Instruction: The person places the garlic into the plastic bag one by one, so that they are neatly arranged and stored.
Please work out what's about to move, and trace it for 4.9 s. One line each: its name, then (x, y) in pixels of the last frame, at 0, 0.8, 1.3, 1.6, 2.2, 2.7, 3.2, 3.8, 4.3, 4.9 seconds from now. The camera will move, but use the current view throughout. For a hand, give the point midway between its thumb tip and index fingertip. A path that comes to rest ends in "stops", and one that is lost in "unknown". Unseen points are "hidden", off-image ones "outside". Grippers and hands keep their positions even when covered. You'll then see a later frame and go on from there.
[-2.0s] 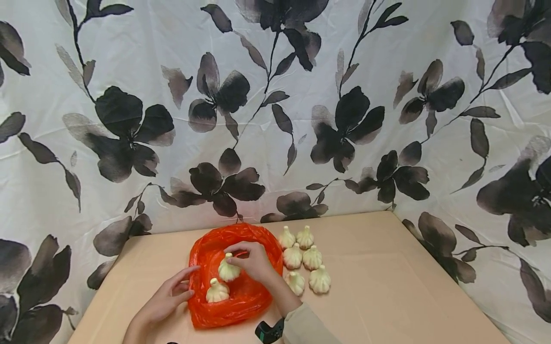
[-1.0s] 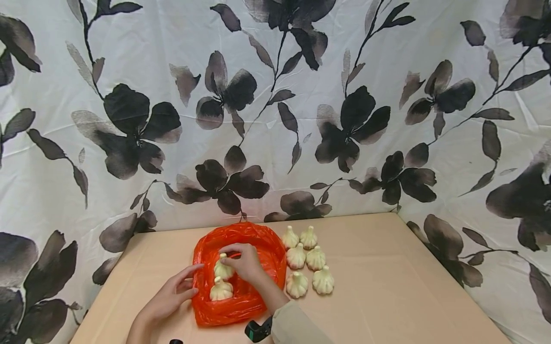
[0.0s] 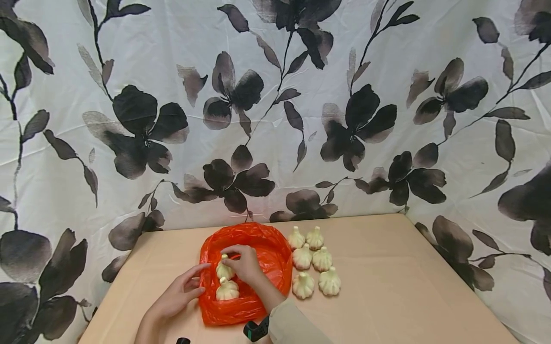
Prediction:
right hand: (219, 259) (222, 255) (222, 252) (226, 250) (245, 248) (270, 249) (298, 256) (319, 256) (329, 258) (342, 262)

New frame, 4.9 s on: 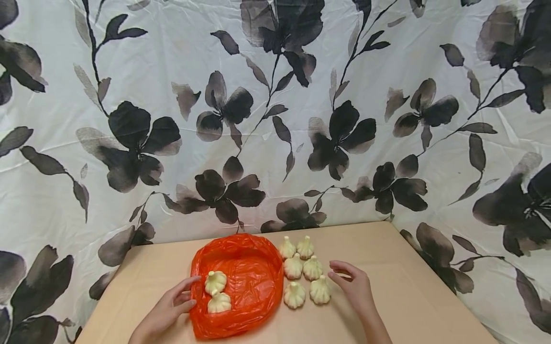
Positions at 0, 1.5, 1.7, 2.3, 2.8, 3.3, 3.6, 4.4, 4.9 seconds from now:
white garlic bulb: (320, 290) (321, 279) (321, 279) (319, 276) (317, 270) (312, 264) (309, 262) (300, 256) (294, 252)
right hand: (329, 270) (320, 271) (319, 272) (319, 270) (318, 265) (312, 259) (309, 257) (299, 251) (293, 248)

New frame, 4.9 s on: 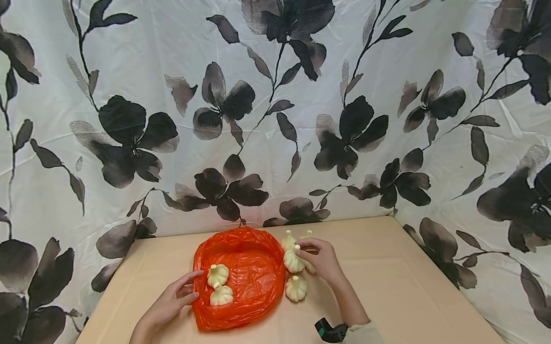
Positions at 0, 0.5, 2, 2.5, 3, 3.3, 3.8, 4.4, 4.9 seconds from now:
white garlic bulb: (294, 260) (286, 256) (264, 257) (258, 257) (252, 256) (249, 256) (246, 258) (243, 259) (236, 260)
right hand: (294, 250) (286, 247) (261, 248) (255, 247) (248, 247) (245, 247) (241, 249) (236, 250) (229, 250)

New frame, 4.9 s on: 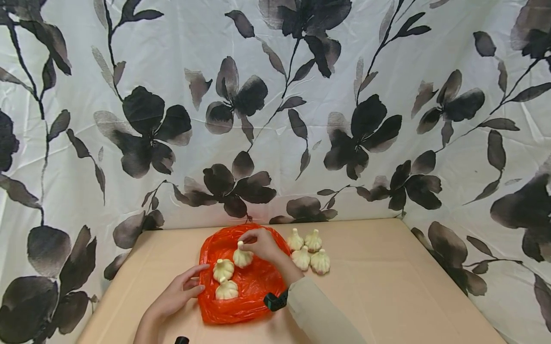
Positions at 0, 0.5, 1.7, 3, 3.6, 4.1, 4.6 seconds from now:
white garlic bulb: (243, 256) (237, 252) (227, 256) stops
left hand: (205, 277) (204, 278) (196, 284) stops
right hand: (237, 246) (231, 243) (221, 247) (222, 248) (228, 249) (236, 248) (247, 248)

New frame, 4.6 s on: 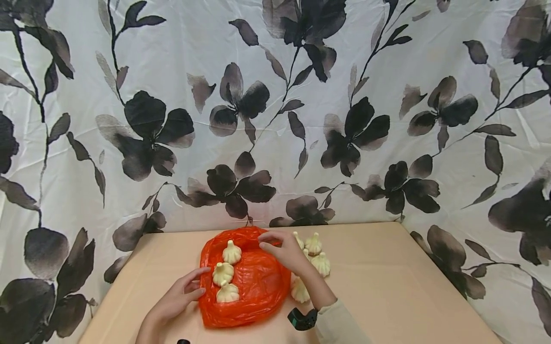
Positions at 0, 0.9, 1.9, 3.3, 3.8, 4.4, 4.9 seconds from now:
white garlic bulb: (299, 290) (299, 290) (299, 290) (299, 290) (306, 285) (305, 281) (308, 274)
right hand: (256, 243) (272, 246) (287, 257) (298, 270) (300, 275) (302, 275) (303, 268)

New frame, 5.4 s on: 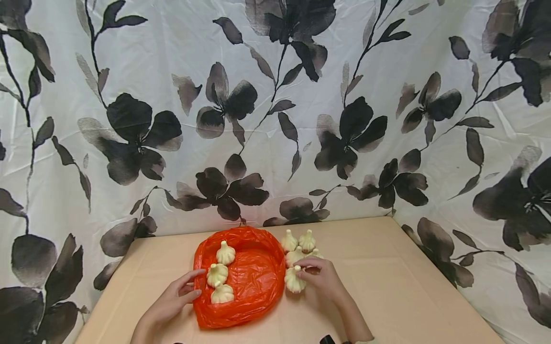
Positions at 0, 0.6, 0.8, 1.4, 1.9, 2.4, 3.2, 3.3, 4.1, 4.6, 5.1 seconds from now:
white garlic bulb: (295, 280) (288, 271) (285, 269) (277, 268) (271, 269) (264, 273) (255, 279) (254, 279) (248, 284) (245, 291) (241, 298)
right hand: (295, 272) (288, 262) (285, 261) (276, 259) (270, 260) (261, 263) (251, 269) (250, 270) (243, 275) (240, 281) (237, 290)

